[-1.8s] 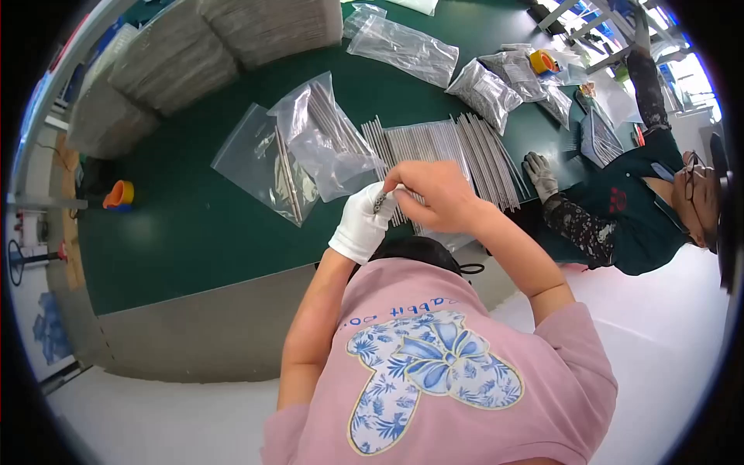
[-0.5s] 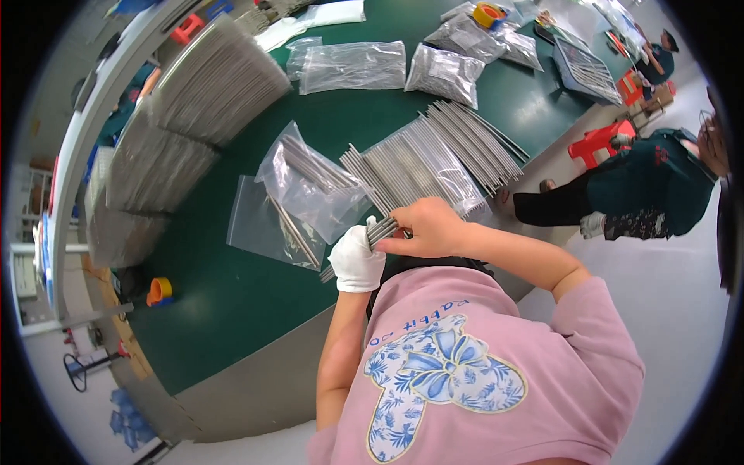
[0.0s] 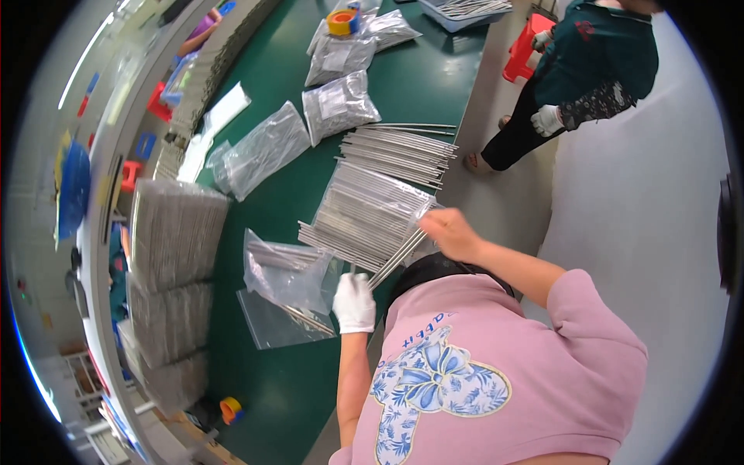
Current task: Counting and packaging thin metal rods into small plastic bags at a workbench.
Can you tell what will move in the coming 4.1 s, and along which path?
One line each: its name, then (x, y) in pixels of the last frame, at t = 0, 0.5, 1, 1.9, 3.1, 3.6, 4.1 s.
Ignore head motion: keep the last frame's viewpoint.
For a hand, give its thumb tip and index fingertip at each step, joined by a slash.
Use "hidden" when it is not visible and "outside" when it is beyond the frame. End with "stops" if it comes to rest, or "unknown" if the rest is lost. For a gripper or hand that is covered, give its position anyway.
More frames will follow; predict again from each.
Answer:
bunch of thin metal rods: (398, 257) (412, 141) (408, 142) hidden hidden hidden hidden
few thin metal rods: (352, 274) (326, 311) (326, 306) (338, 302) (345, 303) hidden hidden
left hand: (363, 274)/(357, 282) (308, 304)/(326, 308) (312, 301)/(327, 299) (344, 282)/(345, 283) (350, 280)/(347, 281) (352, 290)/(355, 283) (351, 285)/(363, 272)
right hand: (421, 222)/(430, 234) (442, 132)/(440, 148) (443, 158)/(447, 175) (331, 292)/(327, 293) (336, 300)/(329, 301) (344, 301)/(338, 302) (343, 296)/(337, 297)

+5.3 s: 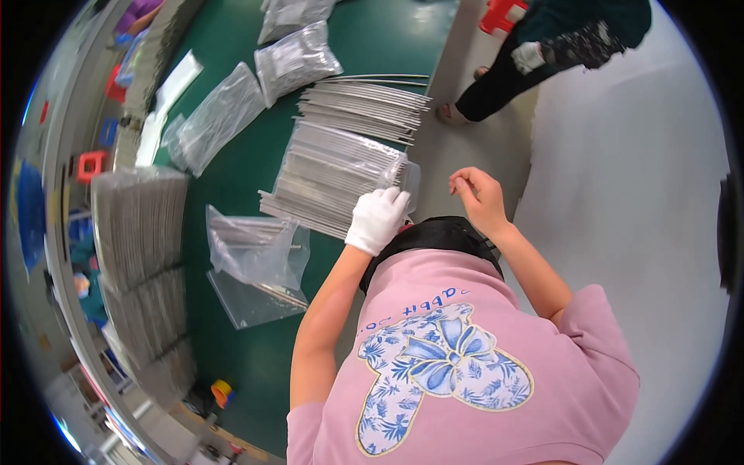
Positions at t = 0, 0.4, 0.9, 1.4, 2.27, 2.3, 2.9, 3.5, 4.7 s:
bunch of thin metal rods: hidden hidden hidden hidden (359, 173) (360, 173) (413, 194) (284, 214) (280, 261)
left hand: (401, 207)/(403, 202) (387, 184)/(390, 181) (373, 185)/(377, 182) (369, 191)/(372, 189) (391, 188)/(397, 183) (390, 184)/(396, 179) (447, 212)/(441, 204) (294, 190)/(306, 212) (257, 250)/(262, 246)
right hand: (458, 180)/(454, 181) (499, 207)/(494, 207) (501, 212)/(497, 210) (500, 212)/(497, 210) (494, 214)/(491, 213) (493, 214)/(490, 213) (489, 208)/(487, 207) (462, 176)/(456, 180) (481, 234)/(482, 233)

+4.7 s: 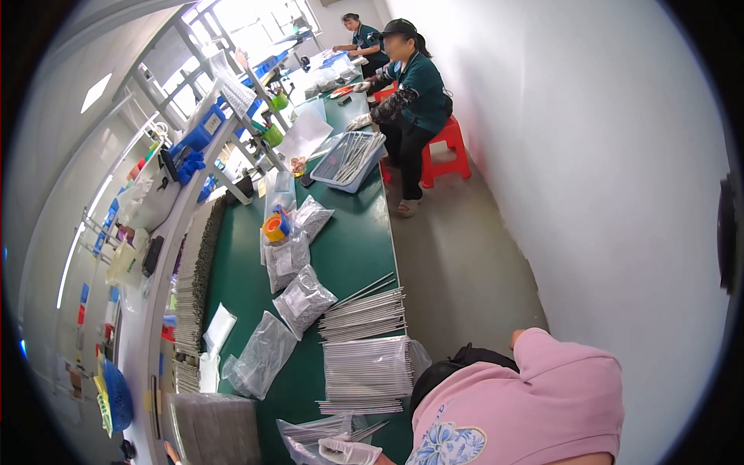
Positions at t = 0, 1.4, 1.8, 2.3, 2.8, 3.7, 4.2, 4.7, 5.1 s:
left hand: (325, 438)/(329, 435) (354, 430)/(346, 428) (350, 439)/(342, 435) (345, 434)/(334, 430) (341, 447)/(335, 443) (360, 425)/(350, 420) stops
right hand: (515, 347)/(516, 345) (474, 333)/(472, 332) (474, 329)/(472, 327) (477, 331)/(474, 331) (477, 338)/(475, 338) (347, 423)/(340, 426) (342, 431)/(336, 434) stops

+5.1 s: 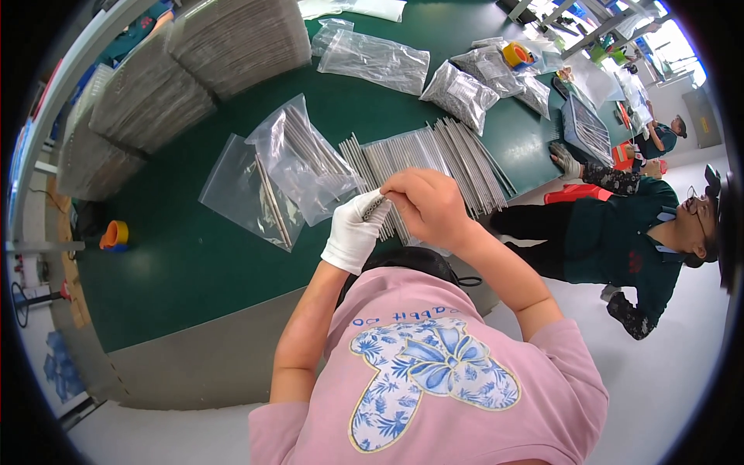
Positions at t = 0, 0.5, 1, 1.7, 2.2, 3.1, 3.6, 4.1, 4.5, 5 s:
bunch of thin metal rods: (372, 209) (370, 211) (369, 211) (358, 207) (350, 205) (360, 204) stops
single thin metal rod: hidden hidden hidden (386, 183) (483, 154) hidden hidden hidden hidden hidden
left hand: (389, 206)/(387, 192) (387, 207)/(387, 194) (388, 207)/(387, 192) (379, 201)/(378, 183) (368, 196)/(370, 178) (376, 199)/(377, 183) (381, 202)/(382, 190) stops
right hand: (390, 195)/(391, 191) (387, 196)/(385, 192) (385, 199)/(383, 196) (399, 180)/(402, 174) (517, 165)/(512, 170) (391, 185)/(389, 179) (379, 195)/(375, 187) unknown

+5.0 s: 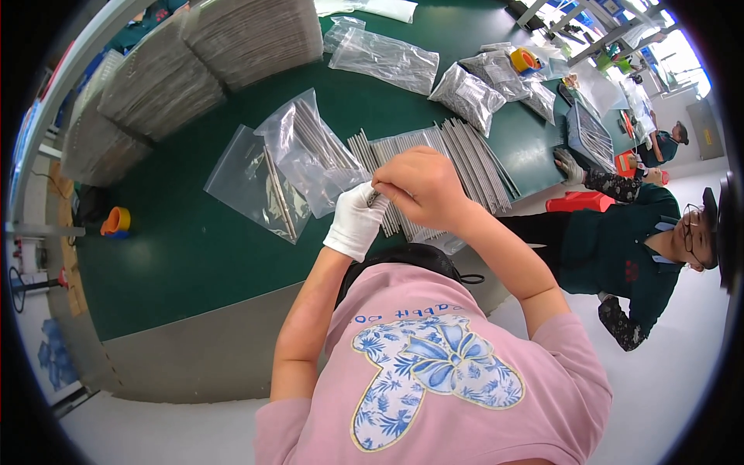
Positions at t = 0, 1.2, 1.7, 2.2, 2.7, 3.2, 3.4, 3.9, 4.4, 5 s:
left hand: (388, 194)/(389, 187) (385, 200)/(393, 186) (385, 197)/(393, 181) (387, 194)/(391, 180) (386, 193)/(393, 171) (391, 188)/(389, 172) (390, 187)/(390, 172) (382, 191)/(383, 181) (387, 190)/(385, 185) (385, 196)/(384, 189)
right hand: (383, 188)/(383, 183) (383, 197)/(381, 192) (383, 192)/(382, 191) (380, 191)/(381, 188) (380, 193)/(379, 192) (393, 167)/(392, 164) (403, 176)/(400, 174) (399, 195)/(395, 189) (385, 179)/(374, 175) (382, 186)/(374, 182)

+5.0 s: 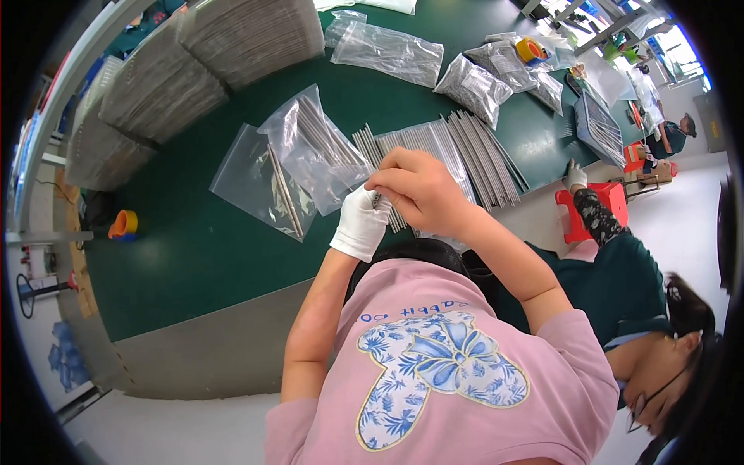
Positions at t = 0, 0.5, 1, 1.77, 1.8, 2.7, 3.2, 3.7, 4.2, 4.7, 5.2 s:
right hand: (384, 187)/(375, 183) (391, 185)/(387, 181) (393, 183)/(391, 180) (389, 185)/(387, 183) (389, 186)/(386, 182) (390, 190)/(389, 189) (389, 185)/(389, 179) (384, 192)/(383, 189) (385, 195)/(385, 190) (382, 200)/(380, 196) (398, 179)/(395, 178)

